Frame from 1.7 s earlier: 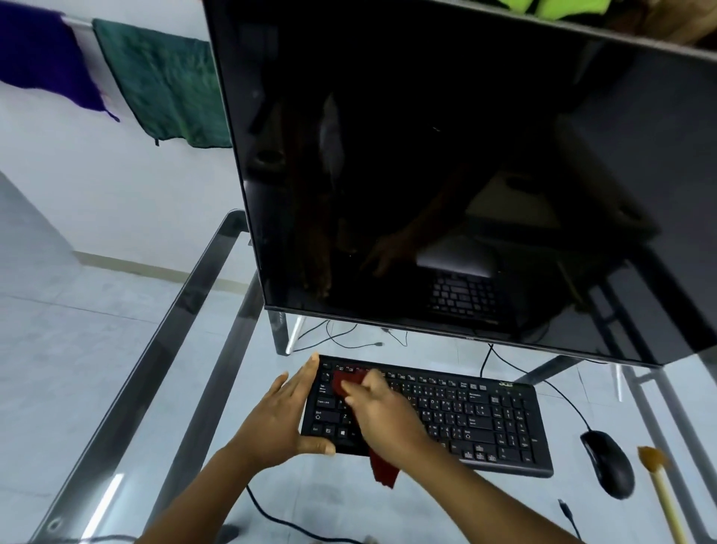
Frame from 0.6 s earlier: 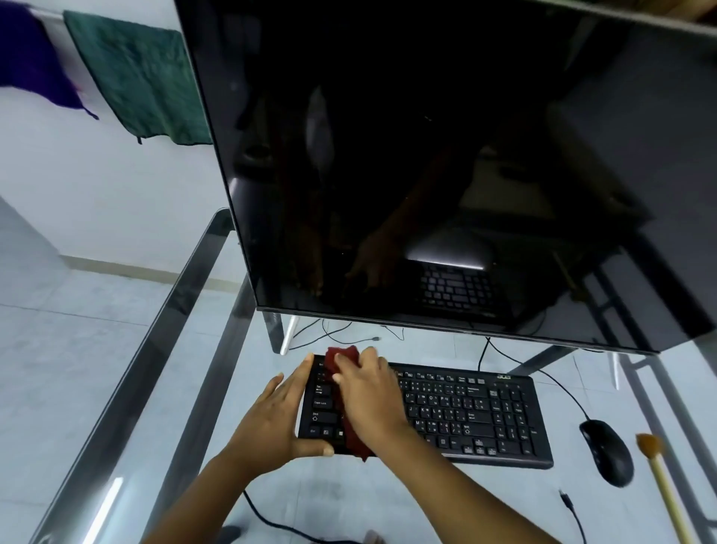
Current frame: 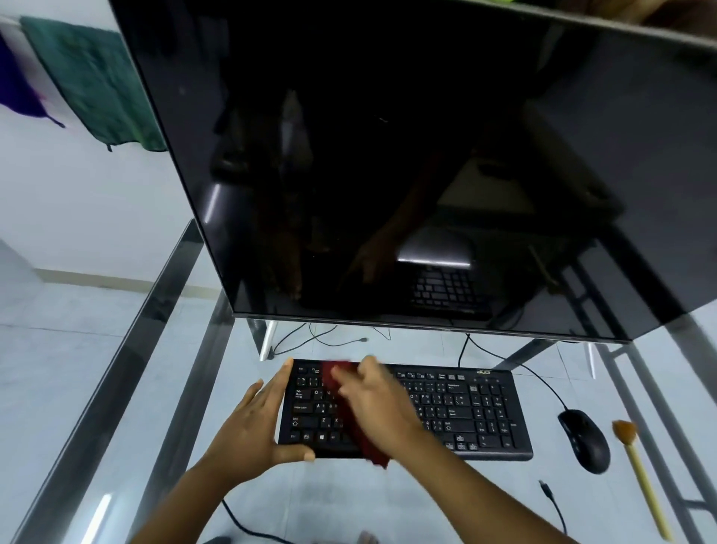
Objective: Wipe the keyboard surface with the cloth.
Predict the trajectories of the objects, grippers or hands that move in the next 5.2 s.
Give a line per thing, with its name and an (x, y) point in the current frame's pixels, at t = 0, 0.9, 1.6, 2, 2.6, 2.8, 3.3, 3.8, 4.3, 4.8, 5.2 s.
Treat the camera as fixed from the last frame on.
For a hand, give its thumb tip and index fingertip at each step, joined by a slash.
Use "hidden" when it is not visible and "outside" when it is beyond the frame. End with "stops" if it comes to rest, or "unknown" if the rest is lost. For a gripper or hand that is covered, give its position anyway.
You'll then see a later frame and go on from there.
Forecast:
red cleaning cloth: (348, 415) (347, 416) (360, 422) (403, 423) (401, 419) (455, 400) (460, 420) (494, 408) (511, 482) (513, 472) (455, 423)
left hand: (321, 455)/(290, 357) (312, 401)/(306, 365) (333, 404)/(323, 369) (382, 408)/(368, 370) (381, 413)/(365, 372) (391, 410)/(374, 369) (427, 425)/(414, 381) stops
right hand: (332, 384)/(343, 381) (333, 372)/(344, 387) (347, 387)/(363, 402) (386, 389)/(400, 401) (392, 394)/(386, 378) (459, 361)/(458, 360) (464, 383)/(458, 374) (512, 373)/(506, 367) (522, 450)/(524, 430) (523, 435)/(521, 417) (459, 386)/(451, 372)

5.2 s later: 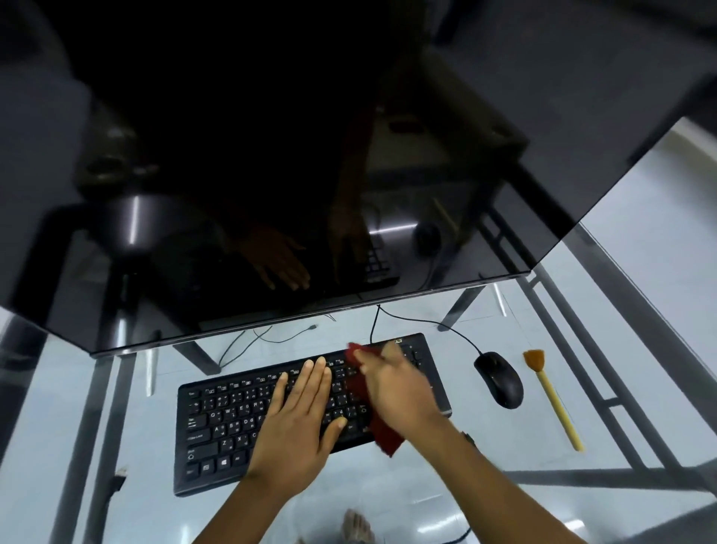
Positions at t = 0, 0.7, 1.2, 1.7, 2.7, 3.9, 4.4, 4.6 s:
red cleaning cloth: (369, 402) (340, 406) (320, 404) (286, 409) (294, 425) (397, 388) (363, 423) (407, 404)
left hand: (341, 416)/(325, 372) (246, 433)/(181, 389) (239, 444)/(173, 395) (242, 442)/(179, 395) (200, 433)/(182, 393) (305, 421)/(290, 383) (305, 420)/(290, 382) (332, 412)/(315, 374)
right hand: (365, 364)/(359, 350) (321, 369)/(312, 357) (290, 370)/(282, 356) (256, 381)/(242, 366) (275, 404)/(268, 381) (397, 357)/(397, 353) (356, 386)/(373, 400) (409, 369)/(403, 347)

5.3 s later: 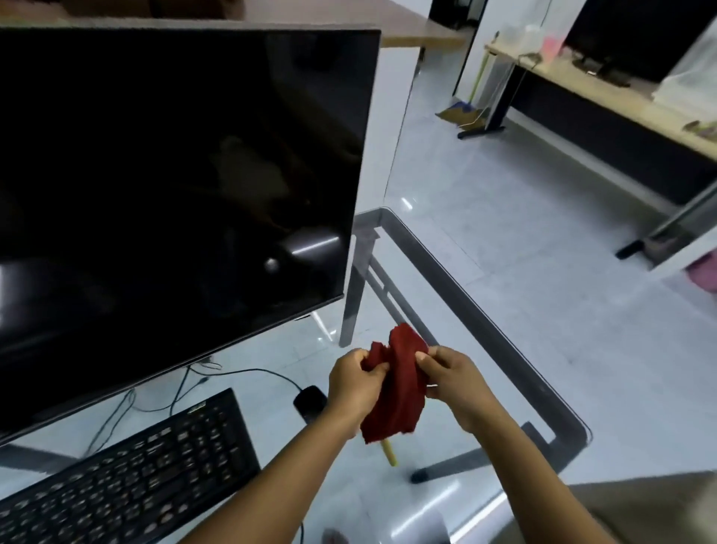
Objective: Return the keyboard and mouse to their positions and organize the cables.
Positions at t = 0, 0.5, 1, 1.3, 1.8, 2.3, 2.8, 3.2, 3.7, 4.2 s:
red cleaning cloth: (398, 384) (415, 395) (408, 392) stops
black keyboard: (118, 482) (118, 482) (118, 482) (109, 509) (95, 495) (73, 450) (49, 452) stops
black wired mouse: (311, 404) (311, 404) (311, 404) (311, 404) (311, 404) (311, 404) (311, 404) (311, 404) (299, 380) (293, 340)
left hand: (386, 360)/(385, 364) (385, 373)/(376, 355) (244, 398)/(228, 365) (36, 530)/outside outside outside outside outside (162, 449)/(157, 422) (172, 453)/(160, 419)
right hand: (417, 354)/(417, 368) (436, 363)/(440, 366) (281, 387)/(278, 364) (159, 482)/(192, 404) (201, 486)/(217, 423) (189, 431)/(208, 401) (183, 426)/(203, 393) (228, 408)/(249, 370) (301, 393)/(306, 362) (291, 351)/(302, 323)

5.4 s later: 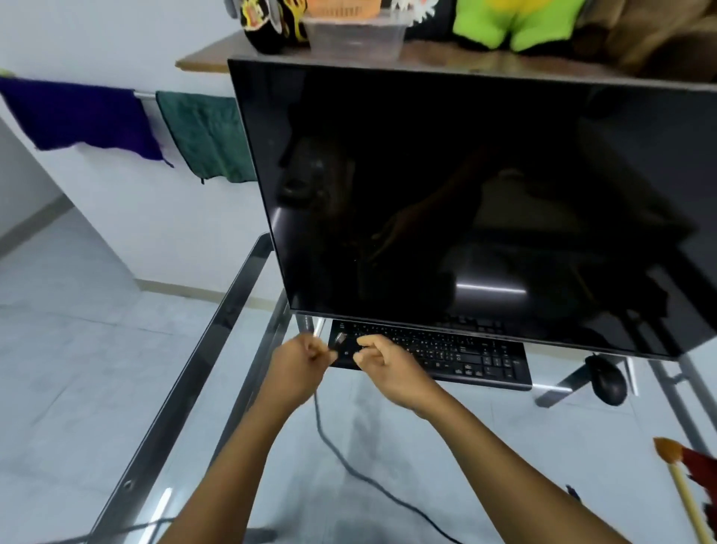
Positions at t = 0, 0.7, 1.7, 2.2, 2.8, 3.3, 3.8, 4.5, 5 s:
black USB cable: (356, 473) (670, 231) outside (716, 145) outside (686, 221) (675, 230) (648, 245) (645, 343)
left hand: (329, 351)/(322, 359) (650, 223)/(647, 296) outside (708, 115)/outside outside/(673, 214) (706, 114)/outside (688, 137)/outside (680, 191)/(662, 215) (637, 312)/(639, 332)
right hand: (356, 354)/(355, 342) (665, 213)/(656, 235) (703, 81)/(667, 128) outside outside (665, 189)/(642, 194) (653, 203)/(650, 196) (683, 221)/(644, 228) (673, 305)/(667, 340)

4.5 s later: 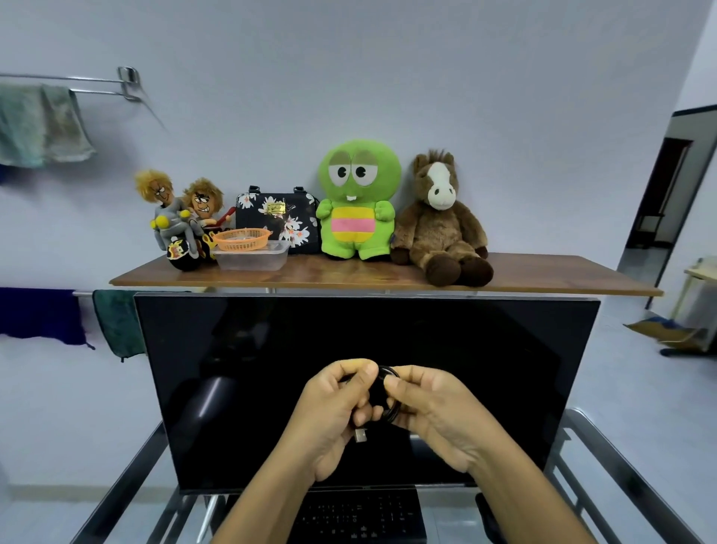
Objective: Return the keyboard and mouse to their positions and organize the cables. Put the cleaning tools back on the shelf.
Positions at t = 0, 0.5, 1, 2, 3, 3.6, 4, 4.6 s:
red cleaning cloth: hidden outside outside outside (661, 478) (652, 244) (556, 237) (550, 276)
black USB cable: (379, 395) (442, 468) (461, 529) (452, 513) (452, 513) hidden hidden hidden
yellow-handled brush: hidden hidden outside outside (628, 496) (635, 255) (537, 253) (524, 277)
left hand: (375, 363)/(381, 375) (429, 441)/(436, 459) (445, 526)/(447, 536) outside (611, 481)/(612, 496) (611, 245)/(605, 261) (519, 240)/(518, 257) (509, 266)/(508, 284)
right hand: (383, 380)/(371, 385) (447, 432)/(448, 462) (493, 538)/(485, 535) outside (663, 450)/(660, 452) (654, 204)/(657, 216) (557, 208)/(558, 217) (536, 270)/(532, 271)

